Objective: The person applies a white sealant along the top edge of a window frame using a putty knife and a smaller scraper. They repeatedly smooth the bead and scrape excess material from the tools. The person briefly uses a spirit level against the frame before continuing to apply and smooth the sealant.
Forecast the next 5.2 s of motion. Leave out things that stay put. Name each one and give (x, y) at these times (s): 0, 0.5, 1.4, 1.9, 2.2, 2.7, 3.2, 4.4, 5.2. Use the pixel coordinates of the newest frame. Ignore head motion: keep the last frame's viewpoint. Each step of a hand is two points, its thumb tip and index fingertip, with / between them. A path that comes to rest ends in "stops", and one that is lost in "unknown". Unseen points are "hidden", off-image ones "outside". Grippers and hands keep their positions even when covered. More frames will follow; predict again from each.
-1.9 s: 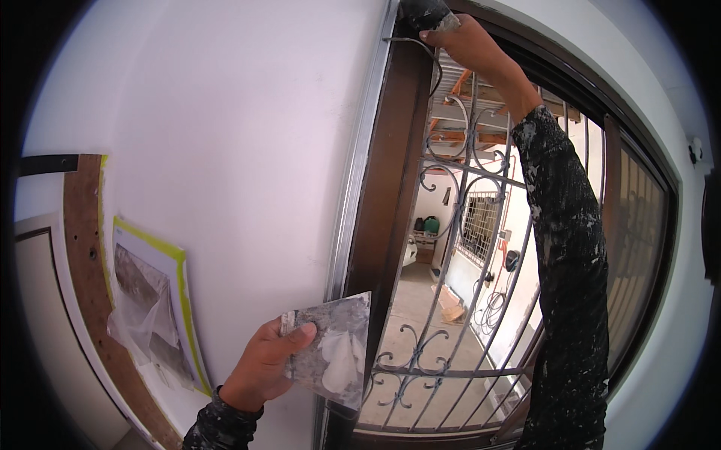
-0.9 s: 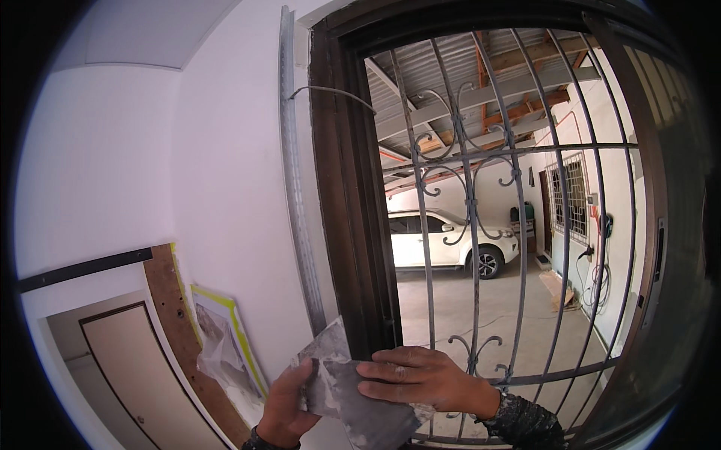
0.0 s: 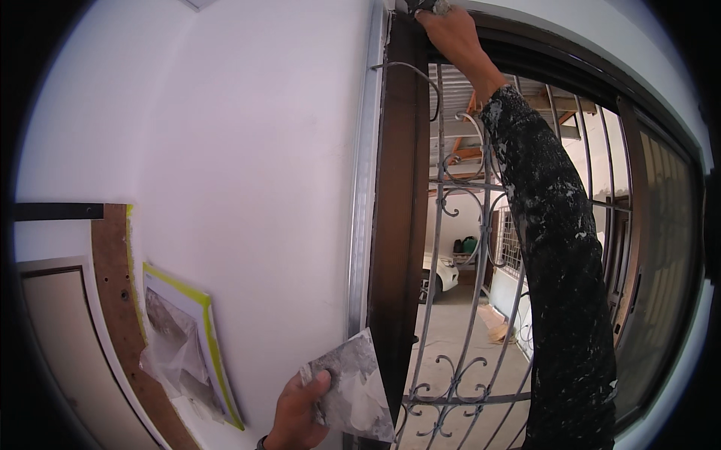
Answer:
gray metal scraper with white putty: (350, 388) (354, 388) (357, 384) (360, 382) (361, 383) (352, 388) (376, 432) outside hidden
dark metal putty knife: (421, 6) (416, 5) (411, 14) (417, 25) (420, 34) (555, 325) outside outside hidden
left hand: (320, 377)/(336, 362) (327, 374)/(346, 357) (333, 371)/(353, 355) (334, 366)/(349, 351) (335, 365)/(350, 351) (327, 372)/(342, 356) (361, 448)/(375, 438) outside unknown
right hand: (418, 15)/(428, 18) (420, 17)/(426, 21) (412, 26)/(421, 27) (414, 44)/(431, 51) (422, 55)/(438, 64) (519, 337)/(509, 311) outside outside unknown

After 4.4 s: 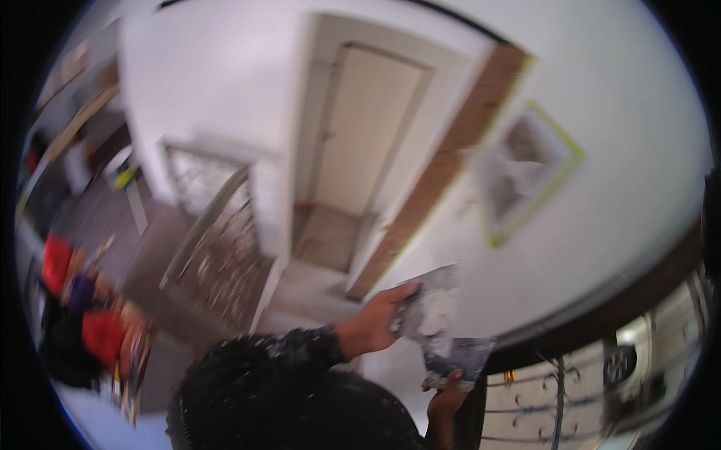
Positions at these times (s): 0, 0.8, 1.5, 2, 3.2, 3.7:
gray metal scraper with white putty: (428, 304) (194, 332) (85, 264) (104, 253) (97, 234) (106, 222)
dark metal putty knife: (456, 360) (263, 300) (151, 259) (135, 234) (116, 219) (138, 210)
left hand: (413, 282)/(432, 288) (176, 357)/(190, 327) (71, 283)/(77, 265) (106, 281)/(99, 257) (85, 233)/(95, 222) (91, 237)/(103, 221)
right hand: (458, 369)/(449, 367) (262, 313)/(252, 319) (153, 269)/(152, 264) (130, 234)/(124, 239) (133, 224)/(109, 208) (135, 218)/(130, 225)

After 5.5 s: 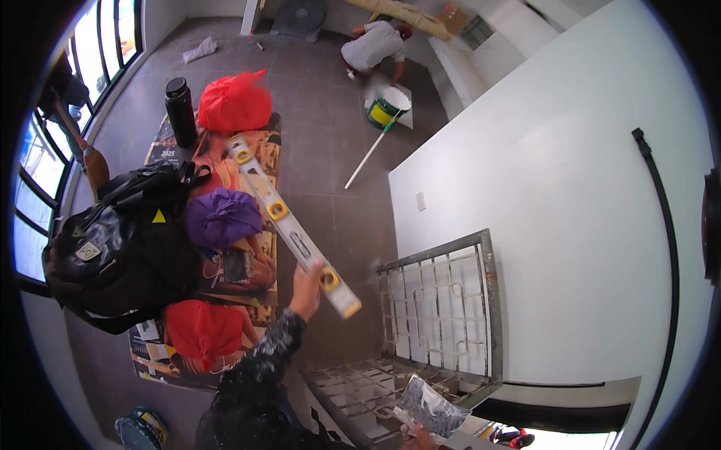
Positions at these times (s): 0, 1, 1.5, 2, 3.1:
gray metal scraper with white putty: (428, 405) outside outside outside outside
dark metal putty knife: (442, 413) outside outside outside outside
silver and yellow spirit level: (284, 217) hidden outside outside hidden
left hand: (319, 260)/(317, 255) outside outside outside unknown
right hand: (408, 436)/(410, 430) outside outside outside outside

